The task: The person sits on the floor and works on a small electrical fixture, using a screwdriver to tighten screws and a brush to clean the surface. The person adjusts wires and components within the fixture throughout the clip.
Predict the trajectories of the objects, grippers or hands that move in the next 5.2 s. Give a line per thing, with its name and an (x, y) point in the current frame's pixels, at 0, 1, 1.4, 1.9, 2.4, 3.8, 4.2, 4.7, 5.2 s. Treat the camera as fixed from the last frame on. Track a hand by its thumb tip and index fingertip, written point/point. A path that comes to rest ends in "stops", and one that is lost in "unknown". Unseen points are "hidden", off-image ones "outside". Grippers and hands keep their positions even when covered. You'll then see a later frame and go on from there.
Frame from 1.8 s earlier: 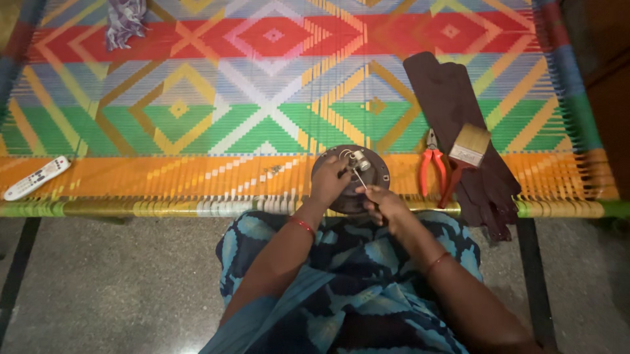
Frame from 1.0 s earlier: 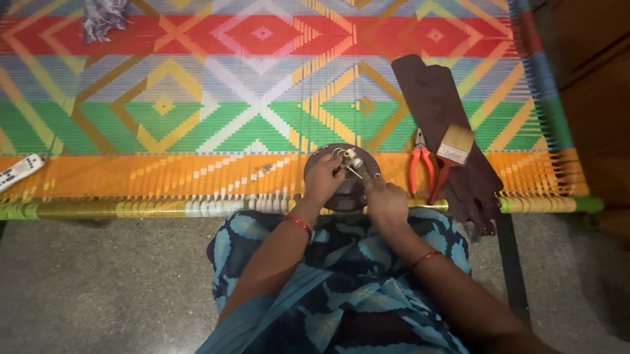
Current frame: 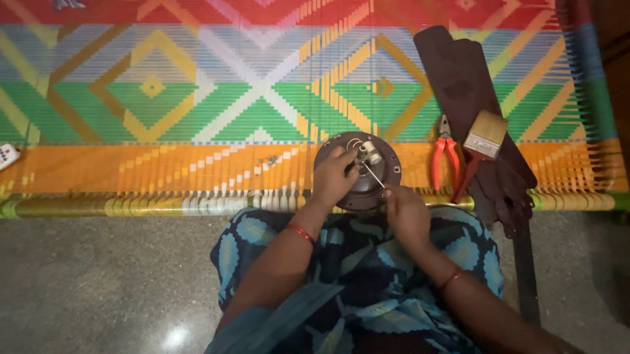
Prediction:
black-handled screwdriver: (385, 189) (386, 191) (391, 190) (392, 184) (396, 179) (400, 167) stops
left hand: (358, 168)/(356, 149) (355, 173)/(354, 167) (354, 165)/(352, 152) (358, 167)/(352, 155) stops
right hand: (387, 191)/(387, 187) (395, 192)/(395, 179) (396, 190)/(396, 180) (394, 191)/(402, 174) (423, 167)/(417, 166) (433, 163)/(430, 157) (437, 168)/(437, 158) stops

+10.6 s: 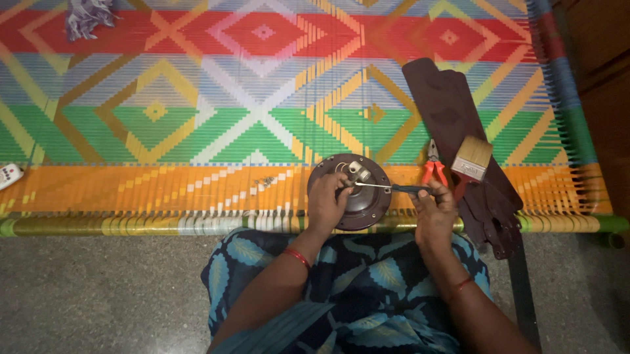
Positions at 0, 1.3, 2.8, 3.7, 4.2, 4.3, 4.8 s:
right hand: (423, 192)/(429, 184) (398, 189)/(395, 186) (402, 192)/(401, 188) stops

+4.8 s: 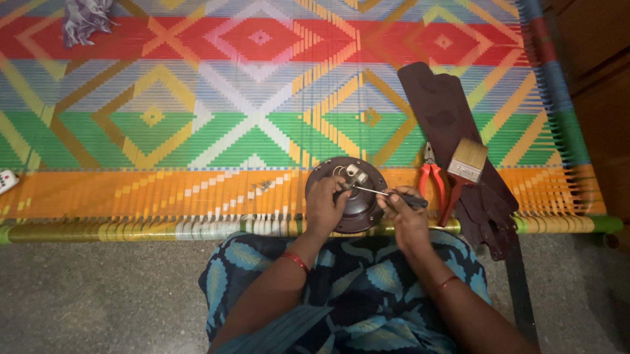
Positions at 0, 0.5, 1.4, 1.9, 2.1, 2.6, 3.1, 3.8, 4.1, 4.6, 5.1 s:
right hand: (394, 195)/(399, 188) (396, 197)/(398, 194) (401, 195)/(397, 191) (399, 196)/(397, 190) (399, 195)/(399, 189) (398, 196)/(400, 189) (397, 198)/(403, 190) (411, 192)/(404, 185) (410, 195)/(412, 183) stops

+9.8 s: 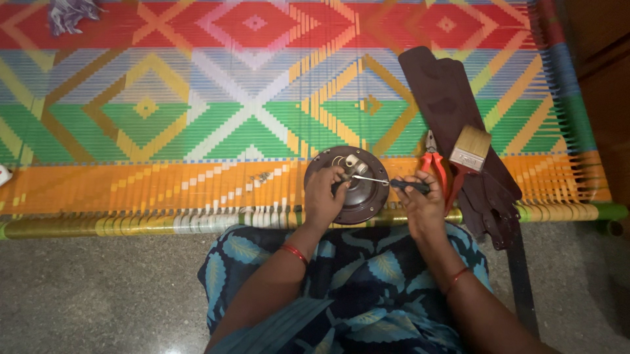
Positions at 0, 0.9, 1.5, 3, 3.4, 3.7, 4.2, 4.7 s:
black-handled screwdriver: (390, 182) (390, 180) (388, 181) (393, 185) (392, 189) (390, 196) (384, 203) (386, 200)
right hand: (409, 186)/(418, 172) (413, 181)/(419, 169) (408, 184)/(417, 171) (416, 190)/(422, 183) (411, 196)/(419, 190) (399, 203)/(410, 193) (387, 210)/(392, 204) (390, 212)/(391, 201)

